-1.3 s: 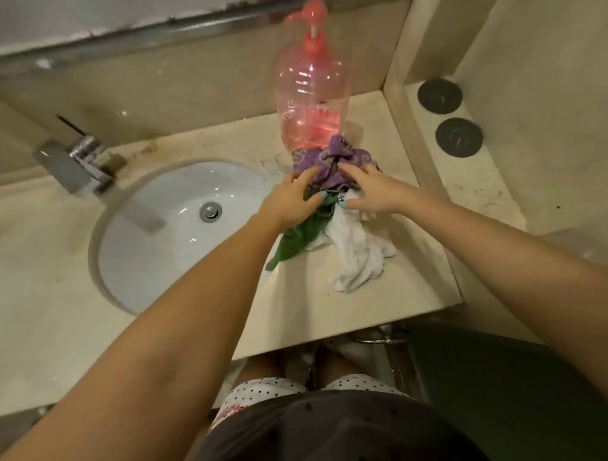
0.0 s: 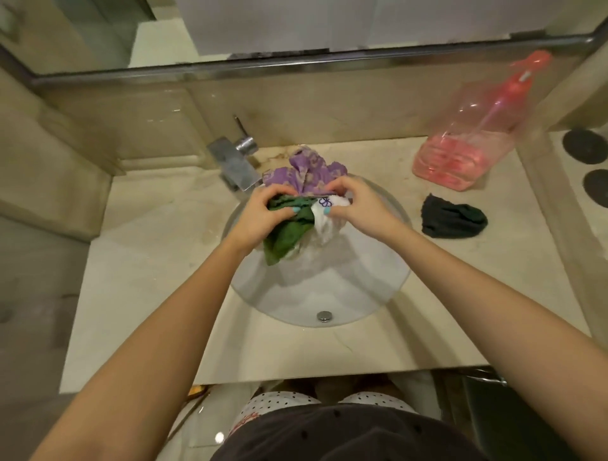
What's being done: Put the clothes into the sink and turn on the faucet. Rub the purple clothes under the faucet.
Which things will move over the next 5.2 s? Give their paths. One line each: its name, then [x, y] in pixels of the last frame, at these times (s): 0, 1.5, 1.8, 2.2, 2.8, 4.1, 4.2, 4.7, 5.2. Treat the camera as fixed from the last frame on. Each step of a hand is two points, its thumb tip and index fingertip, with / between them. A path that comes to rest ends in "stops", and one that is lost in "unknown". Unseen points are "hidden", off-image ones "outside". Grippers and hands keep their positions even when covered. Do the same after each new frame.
purple patterned cloth: [304, 174] [313, 223] [313, 223] [313, 223] [313, 223] [314, 223] [315, 226] [350, 199] [464, 137]
green cloth: [287, 226] [298, 255] stops
white cloth: [324, 223] [266, 231] stops
dark gray cloth: [452, 219] [434, 207] [360, 225] [304, 272] [309, 276] stops
left hand: [297, 209]/[298, 196] [432, 174]/[430, 181] [337, 196]/[339, 199] [266, 237]/[269, 236] [194, 171]/[193, 159] [306, 240]/[305, 226] [307, 244]/[304, 234] [337, 168]/[334, 170] [449, 93]/[447, 97]
right hand: [328, 212]/[325, 198] [463, 187]/[456, 190] [367, 203]/[369, 212] [316, 231]/[311, 231] [232, 115]/[239, 117] [327, 245]/[324, 238] [329, 248]/[326, 245] [368, 175]/[366, 176] [507, 117]/[514, 108]

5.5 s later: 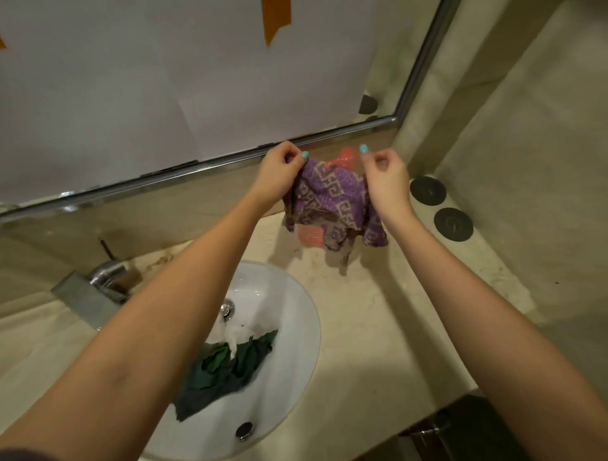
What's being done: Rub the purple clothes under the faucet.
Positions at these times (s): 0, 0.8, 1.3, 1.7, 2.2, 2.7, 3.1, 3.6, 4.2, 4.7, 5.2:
purple patterned cloth: [333, 200] [329, 199] [320, 205] [257, 262] [174, 347] [158, 340] [167, 338] [170, 332] [175, 339] [163, 337] [161, 348]
left hand: [305, 153]/[303, 161] [305, 148]/[304, 155] [295, 159]/[295, 167] [224, 226]/[223, 237] [142, 338]/[153, 339] [121, 331]/[131, 332] [129, 330]/[139, 332] [126, 327]/[139, 329] [149, 327]/[162, 324] [134, 329]/[148, 332] [121, 329]/[129, 326]
right hand: [361, 148]/[364, 159] [345, 149]/[352, 172] [352, 152]/[343, 173] [280, 242]/[281, 250] [184, 316]/[186, 319] [163, 306]/[162, 307] [175, 305]/[168, 309] [171, 306]/[166, 310] [157, 314]/[148, 324] [158, 307]/[155, 316] [139, 332]/[138, 345]

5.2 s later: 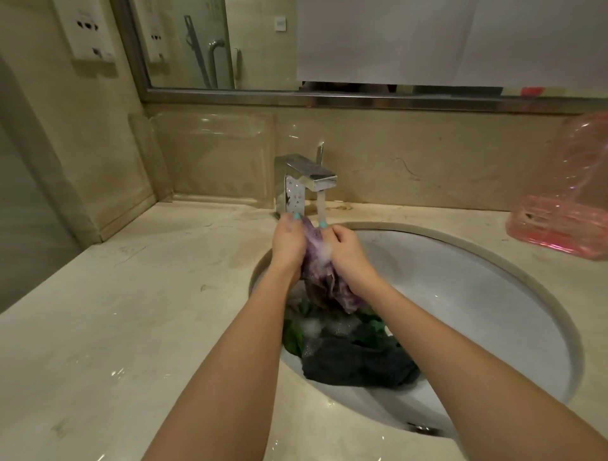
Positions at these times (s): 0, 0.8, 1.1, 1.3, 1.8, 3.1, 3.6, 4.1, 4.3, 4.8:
purple patterned cloth: [323, 269] [336, 266] [330, 265] [333, 257] [352, 266] [340, 273] [332, 262] [325, 261] [335, 254] [322, 283]
left hand: [301, 225]/[310, 223] [347, 231]/[339, 239] [313, 221]/[309, 225] [304, 228]/[307, 224] [340, 231]/[346, 225] [327, 226]/[341, 234] [303, 211]/[320, 219] [305, 215]/[304, 217] [321, 216]/[325, 230] [310, 224]/[313, 226]
right hand: [321, 227]/[313, 241] [348, 206]/[336, 224] [336, 248]/[335, 261] [346, 235]/[340, 245] [351, 219]/[341, 241] [338, 219]/[332, 237] [347, 219]/[344, 233] [345, 237]/[342, 247] [357, 210]/[356, 226] [313, 222]/[304, 225]

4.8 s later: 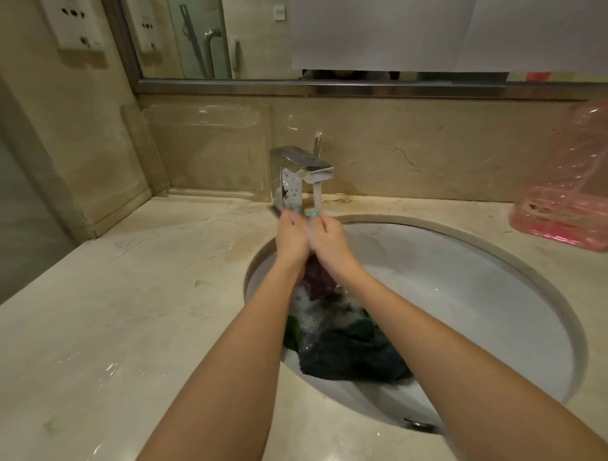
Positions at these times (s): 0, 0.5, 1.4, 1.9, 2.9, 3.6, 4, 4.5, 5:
purple patterned cloth: [319, 278] [328, 280] [322, 264] [328, 279] [325, 259] [336, 274] [338, 259] [332, 272] [328, 256]
left hand: [306, 218]/[310, 219] [321, 218]/[335, 222] [300, 209]/[301, 211] [322, 219]/[334, 229] [295, 205]/[293, 211] [331, 209]/[345, 227] [326, 202]/[342, 221] [325, 216]/[334, 227] [289, 197]/[301, 218]
right hand: [310, 216]/[301, 219] [333, 207]/[321, 226] [322, 212]/[308, 223] [332, 213]/[319, 228] [331, 232]/[335, 248] [333, 214]/[323, 230] [333, 202]/[325, 214] [328, 213]/[318, 230] [331, 229]/[334, 238]

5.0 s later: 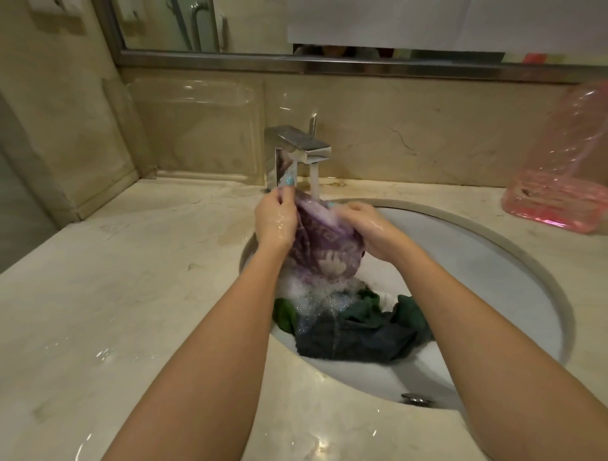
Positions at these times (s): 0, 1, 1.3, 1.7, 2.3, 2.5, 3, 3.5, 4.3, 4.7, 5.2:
purple patterned cloth: [324, 240] [317, 248] [333, 240] [331, 235] [329, 231] [339, 239] [334, 248] [332, 237] [320, 229] [331, 240] [313, 244]
left hand: [284, 179]/[297, 200] [307, 193]/[317, 202] [326, 189]/[341, 209] [319, 180]/[336, 199] [305, 189]/[310, 200] [335, 186]/[326, 201] [317, 179]/[335, 192] [316, 178]/[332, 195] [290, 181]/[294, 189] [325, 186]/[321, 192] [297, 196]/[310, 205]
right hand: [327, 212]/[329, 221] [324, 194]/[315, 208] [341, 195]/[335, 213] [347, 185]/[335, 204] [333, 191]/[323, 198] [341, 179]/[329, 187] [335, 184]/[326, 200] [343, 181]/[334, 203] [337, 237]/[337, 239] [330, 185]/[319, 202] [314, 192]/[309, 210]

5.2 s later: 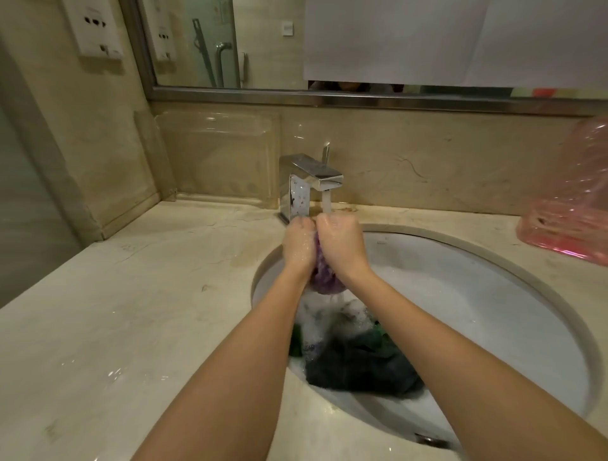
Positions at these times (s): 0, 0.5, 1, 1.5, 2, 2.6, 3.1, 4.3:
purple patterned cloth: [325, 269] [335, 262] [347, 268] [335, 252] [332, 265] [339, 257] [352, 260] [347, 263]
left hand: [310, 220]/[322, 230] [319, 221]/[332, 233] [370, 250]/[350, 245] [323, 209]/[330, 218] [328, 216]/[338, 229] [333, 217]/[349, 234] [346, 213]/[364, 230] [338, 206]/[353, 230]
right hand: [326, 217]/[321, 235] [344, 218]/[334, 230] [353, 208]/[348, 232] [347, 241]/[341, 247] [334, 213]/[321, 230] [348, 220]/[335, 237] [369, 201]/[357, 229] [347, 218]/[340, 233]

